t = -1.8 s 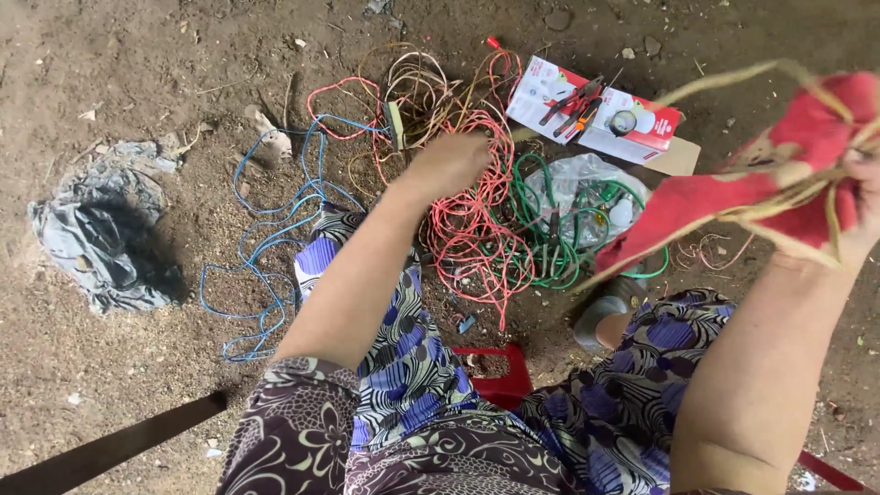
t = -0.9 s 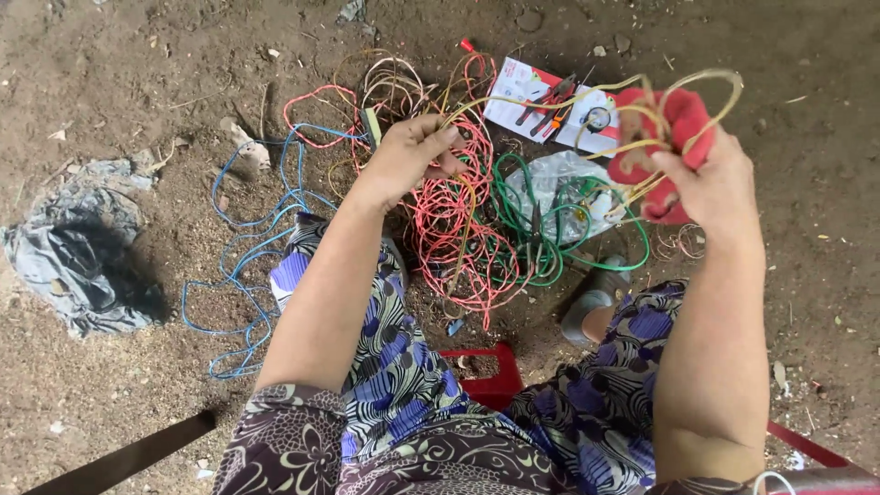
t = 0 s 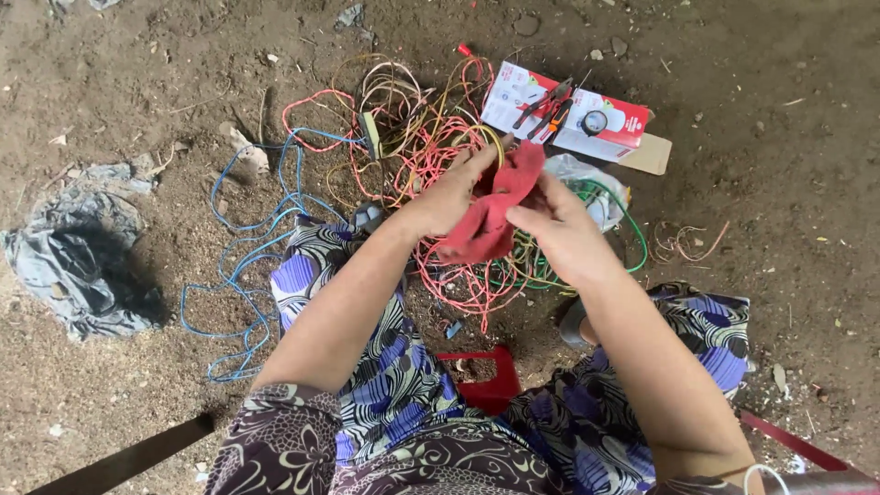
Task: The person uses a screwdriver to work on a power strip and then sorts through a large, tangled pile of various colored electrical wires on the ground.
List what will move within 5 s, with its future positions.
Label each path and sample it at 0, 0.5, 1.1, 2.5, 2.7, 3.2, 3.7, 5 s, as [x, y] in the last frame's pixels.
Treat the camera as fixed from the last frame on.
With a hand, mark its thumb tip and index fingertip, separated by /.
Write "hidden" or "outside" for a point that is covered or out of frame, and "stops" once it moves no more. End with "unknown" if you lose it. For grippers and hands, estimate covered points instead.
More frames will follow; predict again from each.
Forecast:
red cloth with teddy bear print: [495, 203] [528, 198] [743, 147] [562, 188] [631, 167] [610, 150] [579, 182] [657, 151]
yellow electrical wire: [492, 140] [515, 140] [584, 184] [482, 194] [440, 199] [365, 139] [493, 224] [403, 188]
left hand: [504, 208]/[515, 146] [509, 216]/[507, 156] [492, 194]/[494, 188] [532, 221]/[532, 238] [496, 223]/[499, 241] [389, 109]/[382, 88] [518, 221]/[518, 227] [439, 172]/[438, 182]
right hand: [505, 207]/[511, 167] [533, 181]/[535, 171] [744, 126]/[732, 125] [599, 146]/[580, 150] [654, 141]/[639, 145] [650, 135]/[628, 136] [624, 142]/[602, 147] [699, 135]/[681, 136]

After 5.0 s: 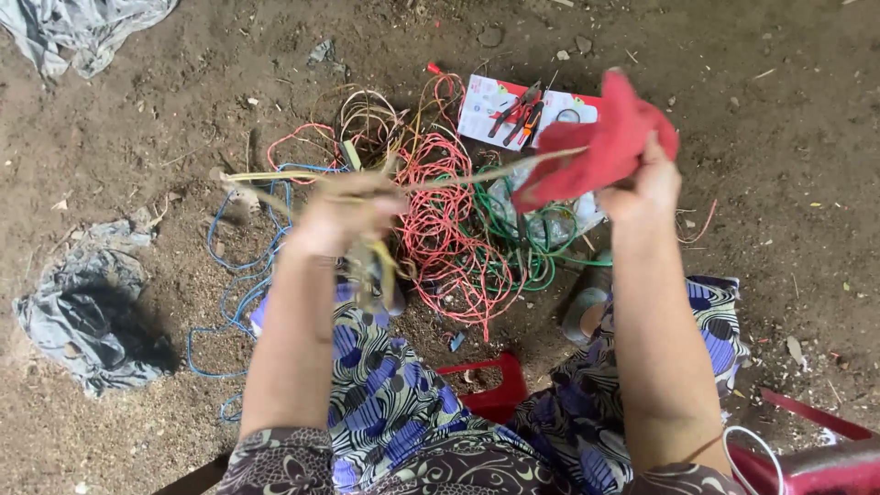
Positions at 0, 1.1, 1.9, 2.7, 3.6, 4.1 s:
red cloth with teddy bear print: [608, 144] [515, 199] [604, 126] [606, 147] [516, 188] [515, 184]
yellow electrical wire: [364, 213] [456, 217] [329, 195] [369, 202] [443, 219] [472, 255]
left hand: [390, 195]/[391, 204] [481, 210]/[475, 201] [318, 151]/[324, 159] [409, 208]/[411, 204] [490, 231]/[480, 188] [509, 257]/[498, 248]
right hand: [643, 124]/[628, 128] [520, 157]/[508, 165] [601, 118]/[619, 103] [640, 126]/[631, 123] [524, 164]/[521, 164] [525, 175]/[523, 181]

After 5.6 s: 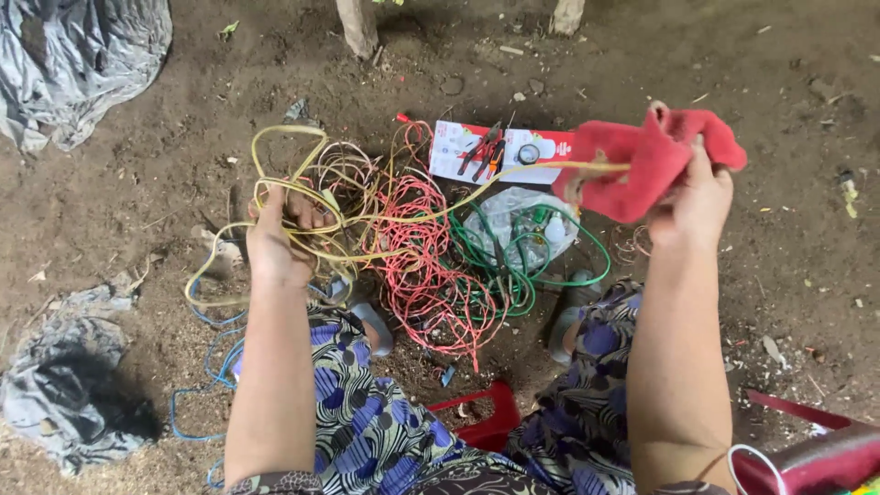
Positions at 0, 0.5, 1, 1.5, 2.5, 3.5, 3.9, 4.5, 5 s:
red cloth with teddy bear print: [649, 162] [638, 166] [480, 227] [546, 204] [524, 201] [515, 218] stops
yellow electrical wire: [314, 227] [325, 209] [400, 239] [308, 226] [272, 225] [296, 212] [308, 190] [300, 195] [324, 226]
metal scissors: [500, 272] [500, 272] [500, 272] [500, 272] [500, 272] [500, 272] [498, 263] [496, 262] [510, 245]
left hand: [277, 184]/[292, 210] [318, 178]/[340, 174] [400, 203]/[417, 200] [278, 179]/[290, 191] [253, 201]/[260, 208] [259, 211]/[279, 210] [274, 188]/[294, 186] [263, 188]/[281, 186] [286, 195]/[307, 184]
right hand: [690, 140]/[689, 142] [671, 150]/[670, 150] [465, 256]/[475, 214] [506, 238]/[519, 227] [539, 200]/[548, 191] [502, 280]/[501, 277] [497, 280]/[502, 274] [492, 272]/[514, 260] [517, 223]/[500, 235]

